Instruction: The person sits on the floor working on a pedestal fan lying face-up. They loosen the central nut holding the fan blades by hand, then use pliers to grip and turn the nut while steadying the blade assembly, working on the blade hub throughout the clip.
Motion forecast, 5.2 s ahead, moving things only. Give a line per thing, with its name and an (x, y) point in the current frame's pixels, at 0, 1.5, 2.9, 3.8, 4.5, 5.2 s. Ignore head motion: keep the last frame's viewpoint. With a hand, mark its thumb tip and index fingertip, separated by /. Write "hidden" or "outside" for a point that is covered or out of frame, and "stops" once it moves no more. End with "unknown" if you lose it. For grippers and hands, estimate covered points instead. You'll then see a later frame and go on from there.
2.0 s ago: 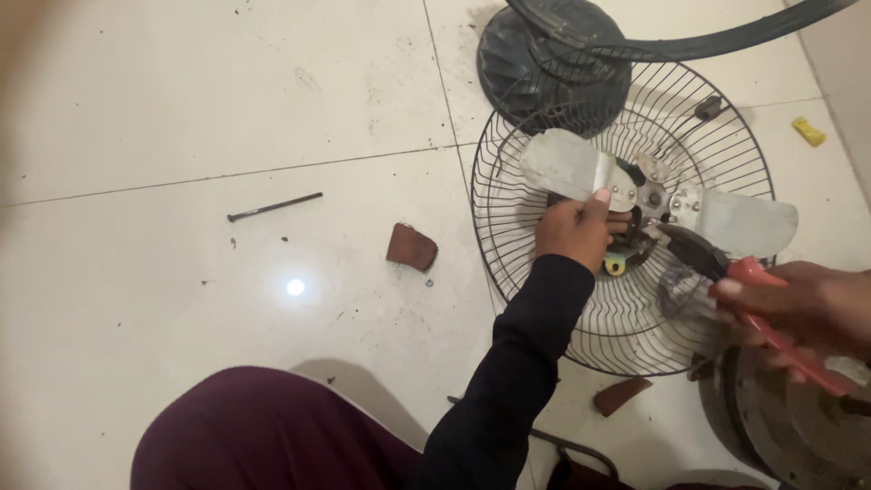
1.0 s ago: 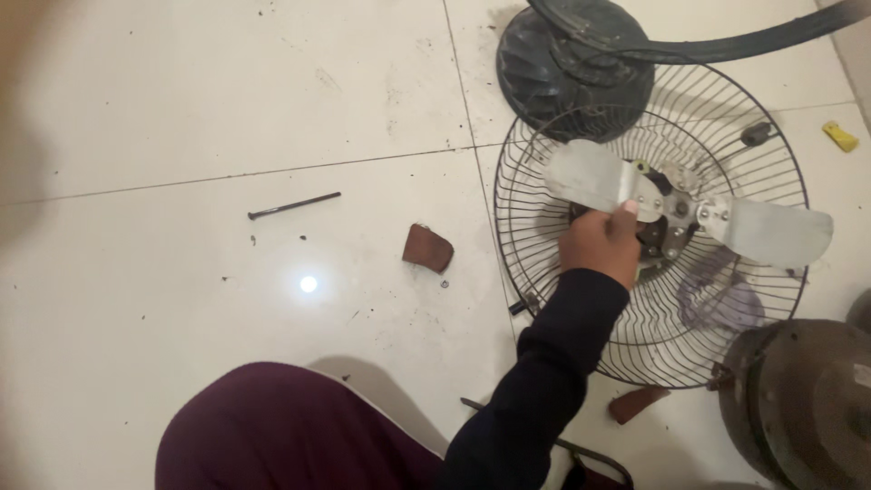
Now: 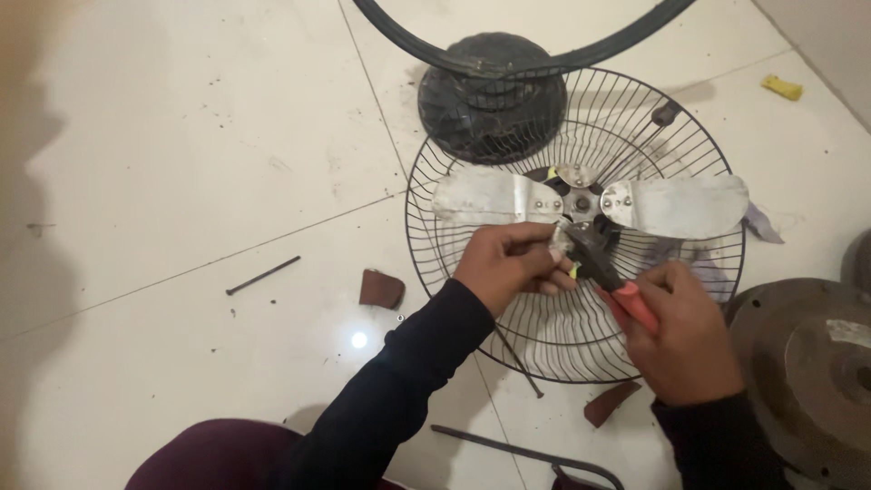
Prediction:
red-handled pliers: (615, 286) (614, 293) (593, 296) (608, 297) (620, 296) (617, 299)
small broken metal blade fragment: (561, 242) (572, 222) (576, 211) (570, 213) (575, 213) (567, 226)
left hand: (547, 252)/(560, 232) (541, 228)/(574, 202) (563, 228)/(573, 197) (565, 225)/(570, 197) (561, 230)/(560, 207) (547, 206)/(535, 222)
right hand: (620, 307)/(627, 292) (583, 316)/(570, 303) (576, 318)/(566, 322) (583, 310)/(595, 322) (597, 311)/(614, 305) (609, 312)/(612, 300)

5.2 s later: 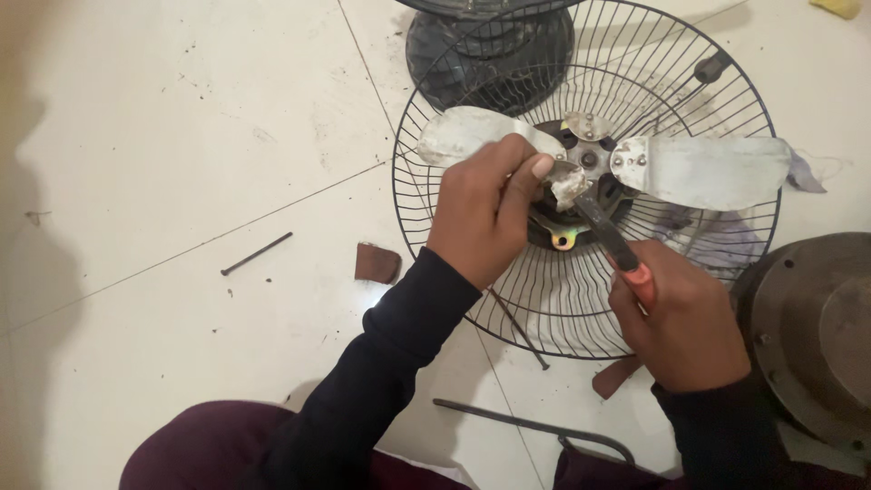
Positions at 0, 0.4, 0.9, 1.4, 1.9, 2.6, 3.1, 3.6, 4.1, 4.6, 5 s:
red-handled pliers: (627, 263) (628, 263) (636, 265) (669, 248) (647, 244) (617, 257) (608, 264) (609, 266) (605, 271) stops
small broken metal blade fragment: (569, 185) (570, 180) (562, 172) (566, 171) (574, 176) (580, 168) (572, 174) (569, 181) (578, 183) stops
left hand: (543, 164)/(532, 182) (541, 160)/(544, 186) (537, 149)/(543, 174) (534, 151)/(547, 176) (543, 152)/(556, 179) (551, 148)/(565, 168) (549, 151)/(540, 164) (549, 156)/(544, 168) (560, 165)/(554, 171) (558, 165)/(546, 179) (561, 172)/(547, 181)
right hand: (618, 277)/(622, 264) (613, 276)/(614, 253) (614, 294)/(606, 290) (634, 285)/(645, 297) (610, 292)/(616, 241) (605, 289)/(576, 263) (592, 307)/(578, 253) (597, 313)/(584, 258) (597, 313)/(575, 272) (594, 325)/(572, 272) (596, 322)/(574, 280)

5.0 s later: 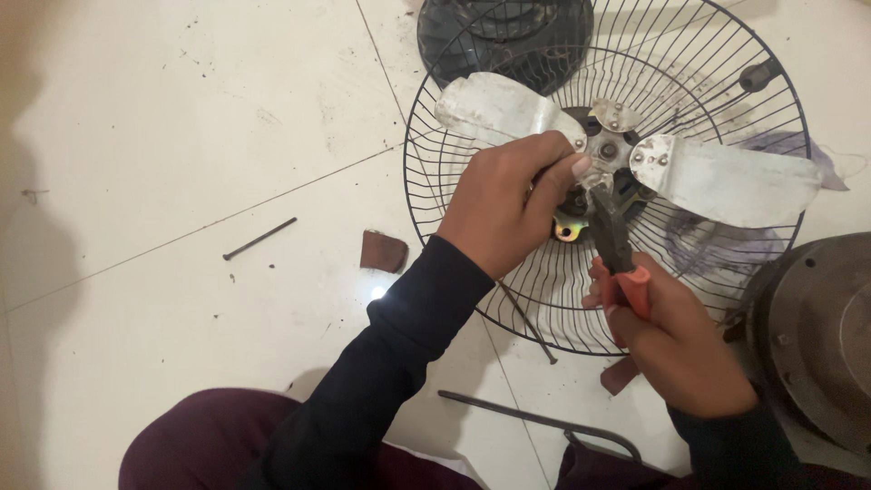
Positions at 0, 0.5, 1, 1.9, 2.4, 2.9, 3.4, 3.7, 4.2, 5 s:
red-handled pliers: (619, 268) (654, 243) (619, 257) (635, 261) (640, 266) (639, 266) (648, 258) (665, 248) (731, 235) (704, 247)
small broken metal blade fragment: (595, 177) (634, 155) (602, 173) (598, 185) (595, 193) (594, 191) (605, 191) (581, 164) (571, 160) (578, 153)
left hand: (583, 160)/(567, 169) (676, 245)/(640, 204) (673, 276)/(631, 278) (609, 184)/(603, 171) (592, 203)/(589, 195) (590, 188)/(578, 203) (590, 174)/(585, 203) (557, 153)/(562, 173) (554, 173)/(561, 166) (563, 169)/(561, 158)
right hand: (608, 317)/(586, 274) (630, 289)/(612, 290) (600, 275)/(590, 269) (636, 279)/(640, 250) (636, 282)/(640, 256) (640, 294)/(645, 258) (652, 278)/(654, 246) (635, 255)/(644, 234) (682, 254)/(658, 228) (634, 271)/(602, 217)

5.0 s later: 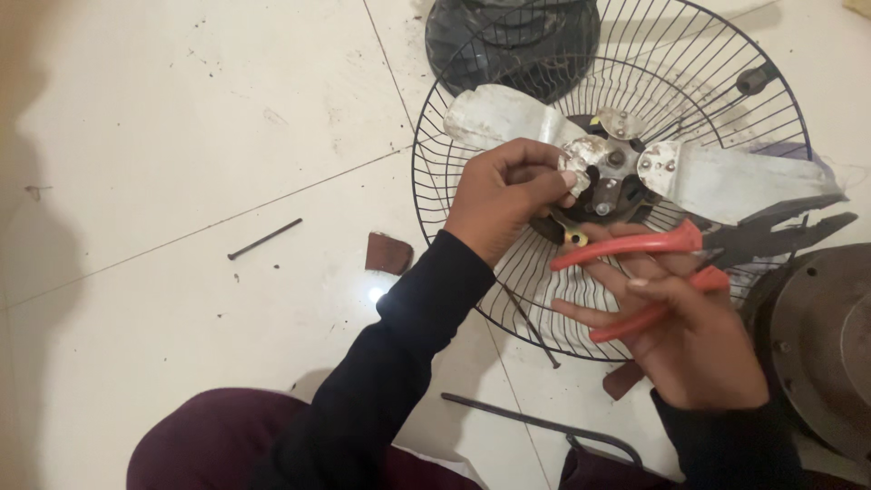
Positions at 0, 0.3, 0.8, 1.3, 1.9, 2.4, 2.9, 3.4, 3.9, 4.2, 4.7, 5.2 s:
red-handled pliers: (708, 256) (669, 257) (665, 265) (662, 270) (653, 278) (663, 268) (643, 265) (676, 258) (660, 268) (655, 270) (652, 275) (650, 276)
small broken metal blade fragment: (584, 161) (606, 172) (625, 160) (636, 170) (635, 179) (637, 171) (615, 171) (625, 177) (627, 201) (627, 204) (618, 201) (617, 195)
left hand: (569, 176)/(567, 165) (586, 167)/(584, 172) (607, 169)/(603, 171) (617, 181)/(609, 186) (610, 185)/(611, 189) (610, 181)/(608, 189) (602, 178)/(592, 183) (604, 180)/(597, 185) (608, 199)/(596, 205) (609, 204)/(597, 209) (603, 204)/(591, 202) (600, 195)/(588, 199)
right hand: (638, 278)/(607, 224) (640, 291)/(622, 253) (660, 286)/(664, 252) (649, 293)/(651, 272) (628, 292)/(617, 292) (644, 289)/(639, 274) (616, 279)/(620, 272) (641, 280)/(639, 258) (622, 285)/(628, 259) (625, 291)/(622, 263) (627, 285)/(631, 267) (614, 277)/(634, 279)

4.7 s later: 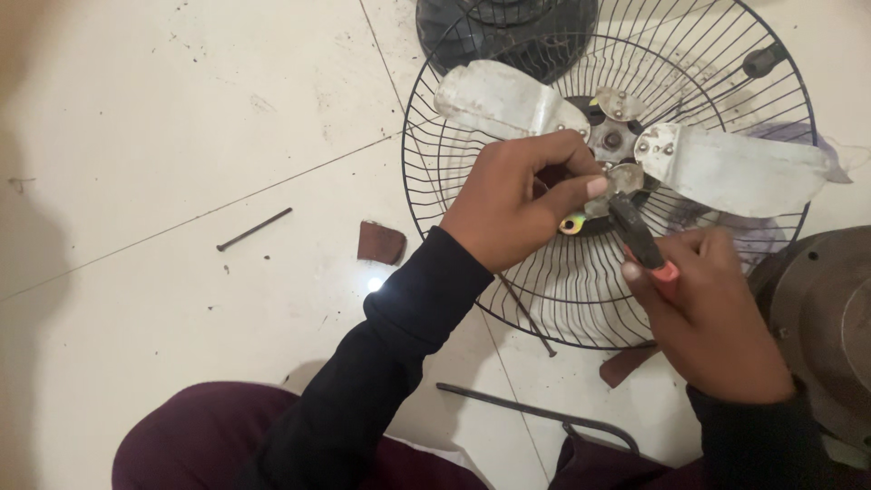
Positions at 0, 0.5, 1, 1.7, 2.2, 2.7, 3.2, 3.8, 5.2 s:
red-handled pliers: (652, 260) (650, 261) (649, 260) (653, 263) (658, 265) (626, 244) (583, 204) (521, 236) (685, 221)
small broken metal blade fragment: (616, 184) (616, 177) (614, 179) (612, 178) (639, 173) (617, 162) (525, 136) (483, 139) hidden
left hand: (601, 186)/(588, 184) (598, 177)/(586, 181) (593, 175)/(579, 179) (595, 178)/(585, 182) (727, 313)/(683, 250) (668, 236)/(629, 235) (606, 177)/(622, 211) (471, 93)/(516, 124) (393, 131)/(389, 174)
right hand: (625, 270)/(630, 251) (613, 262)/(633, 264) (615, 258)/(629, 271) (609, 259)/(631, 279) (618, 288)/(615, 264) (592, 257)/(597, 253) (600, 274)/(592, 239) (521, 289)/(523, 244) (670, 270)/(644, 292)

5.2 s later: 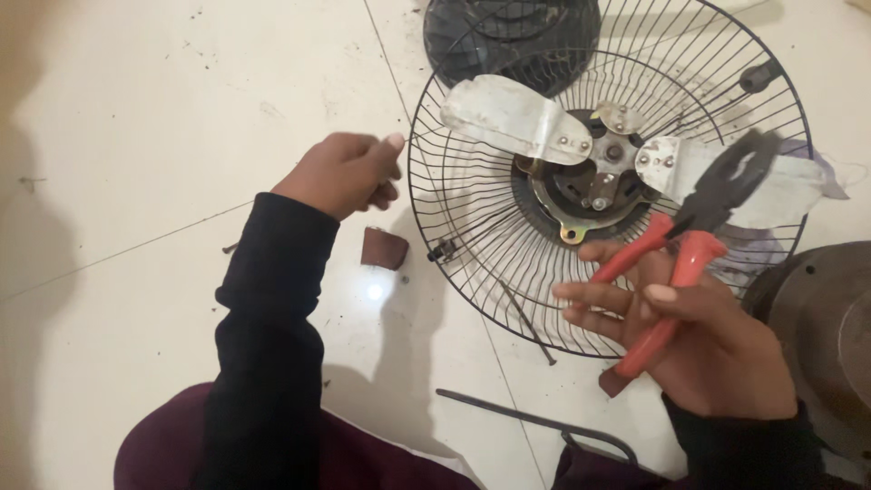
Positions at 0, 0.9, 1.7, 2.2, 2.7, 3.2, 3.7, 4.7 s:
red-handled pliers: (680, 234) (441, 312) (446, 287) (418, 284) (400, 287) (398, 281) (405, 279) (404, 267)
small broken metal blade fragment: hidden (394, 226) (397, 237) (389, 246) (384, 242) (385, 243) (385, 244) (399, 241)
left hand: (397, 140)/(393, 182) (384, 208)/(392, 188) (382, 236)/(383, 228) (377, 253)/(374, 251) (379, 248)/(379, 249) (379, 251)/(377, 251) (384, 256)/(375, 243) (388, 254)/(382, 239)
right hand: (665, 282)/(640, 303) (452, 351)/(441, 359) (454, 320)/(446, 332) (419, 321)/(425, 310) (403, 307)/(402, 306) (404, 297)/(402, 299) (410, 295)/(408, 296) (404, 285)/(404, 282)

